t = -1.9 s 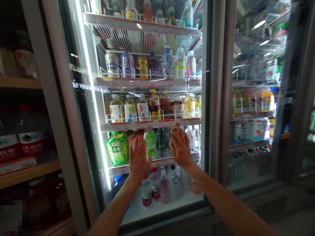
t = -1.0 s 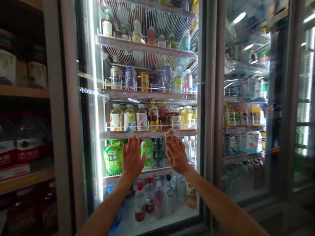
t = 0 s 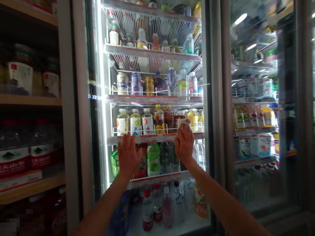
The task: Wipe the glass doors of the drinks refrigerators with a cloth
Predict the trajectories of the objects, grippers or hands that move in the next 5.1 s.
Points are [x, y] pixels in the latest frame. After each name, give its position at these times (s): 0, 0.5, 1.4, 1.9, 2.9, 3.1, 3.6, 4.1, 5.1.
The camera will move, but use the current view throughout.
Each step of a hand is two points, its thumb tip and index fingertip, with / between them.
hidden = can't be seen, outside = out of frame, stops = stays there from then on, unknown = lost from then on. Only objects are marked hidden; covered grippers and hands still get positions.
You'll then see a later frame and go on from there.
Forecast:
beige cleaning cloth: [185, 125] [174, 124] [168, 127] [174, 128] [141, 130] [145, 132] [121, 116] [140, 123] [116, 114]
left hand: [141, 148]/[135, 135] [141, 148]/[135, 135] [138, 141]/[133, 129] [137, 145]/[128, 132] [137, 143]/[135, 129] [150, 140]/[148, 127] [131, 119]/[126, 107] [138, 130]/[138, 117] [128, 121]/[126, 106]
right hand: [172, 143]/[172, 131] [167, 142]/[166, 130] [171, 139]/[168, 129] [169, 141]/[166, 130] [141, 148]/[135, 138] [155, 148]/[151, 142] [178, 139]/[177, 129] [178, 139]/[177, 129] [179, 134]/[178, 125]

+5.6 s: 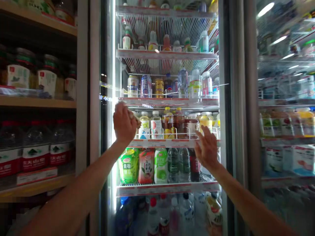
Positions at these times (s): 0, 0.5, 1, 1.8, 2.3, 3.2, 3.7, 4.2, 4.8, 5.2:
beige cleaning cloth: [129, 115] [159, 122] [171, 128] [175, 128] [152, 115] [178, 124] [168, 123] [177, 123] [204, 120] [213, 121]
left hand: [137, 122]/[133, 108] [155, 132]/[159, 118] [164, 133]/[171, 121] [167, 132]/[176, 120] [157, 118]/[159, 104] [178, 130]/[170, 112] [169, 138]/[165, 123] [153, 134]/[148, 119] [154, 135]/[148, 121] [153, 135]/[149, 122]
right hand: [195, 142]/[193, 131] [193, 145]/[190, 134] [198, 147]/[195, 137] [198, 146]/[195, 135] [204, 144]/[202, 132] [185, 138]/[183, 124] [173, 125]/[174, 119] [180, 135]/[179, 120] [198, 132]/[199, 119] [202, 132]/[205, 119]

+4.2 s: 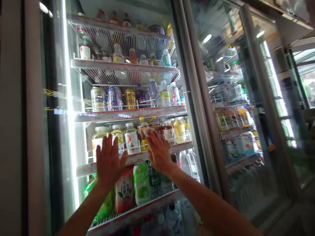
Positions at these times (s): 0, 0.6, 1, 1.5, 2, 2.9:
beige cleaning cloth: [150, 134] [176, 127] [183, 127] [176, 133] [192, 123] [170, 130]
left hand: [125, 151]/[116, 136] [126, 152]/[117, 139] [126, 153]/[118, 139] [126, 153]/[118, 139] [126, 153]/[119, 139] [128, 157]/[121, 144]
right hand: [155, 146]/[152, 132] [172, 139]/[171, 127] [176, 139]/[176, 126] [183, 134]/[179, 127] [183, 133]/[185, 123] [170, 144]/[167, 133]

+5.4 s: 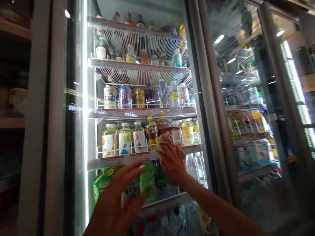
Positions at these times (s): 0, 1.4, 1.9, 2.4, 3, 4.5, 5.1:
beige cleaning cloth: [166, 142] [171, 161] [198, 137] [158, 160] [191, 147] [184, 150] [162, 155]
left hand: [141, 179]/[139, 160] [143, 172]/[137, 157] unknown
right hand: [171, 154]/[166, 142] [176, 173]/[167, 164] [186, 154]/[185, 142] [160, 173]/[153, 162] [181, 163]/[180, 150] [177, 167]/[173, 154] [161, 176]/[157, 161]

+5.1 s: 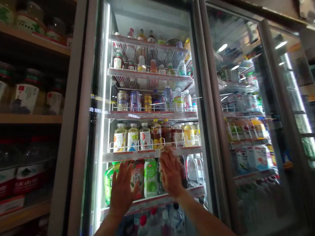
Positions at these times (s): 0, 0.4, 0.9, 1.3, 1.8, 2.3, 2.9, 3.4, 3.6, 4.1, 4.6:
beige cleaning cloth: [166, 153] [179, 141] [145, 148] [163, 136] [168, 141] [173, 137] [183, 128] [181, 131] [184, 135] [196, 134] [179, 138]
left hand: [136, 179]/[132, 165] [128, 185]/[128, 171] [121, 179]/[117, 165] [120, 176]/[112, 162] [136, 169]/[132, 154] [138, 159]/[133, 146] [137, 161]/[132, 147] [140, 161]/[134, 147] [141, 160]/[135, 147] [141, 161]/[136, 149] [152, 170]/[152, 157]
right hand: [165, 171]/[162, 158] [174, 156]/[173, 143] [148, 166]/[142, 154] [161, 152]/[158, 141] [172, 153]/[166, 145] [174, 152]/[168, 143] [176, 138]/[175, 128] [177, 145]/[174, 136] [181, 148]/[177, 139] [186, 146]/[185, 137] [176, 153]/[173, 144]

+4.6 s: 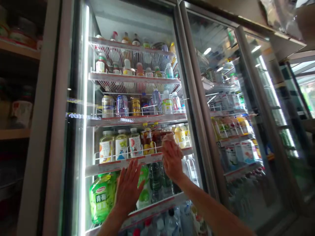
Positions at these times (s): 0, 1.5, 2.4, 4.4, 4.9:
beige cleaning cloth: [169, 141] [182, 117] [171, 102] hidden hidden
left hand: [142, 178]/[141, 164] [129, 156]/[126, 141] [103, 130]/[95, 119] unknown
right hand: [167, 157]/[163, 148] [174, 124]/[176, 114] [157, 105]/[157, 95] [174, 138]/[173, 128] [176, 138]/[174, 127]

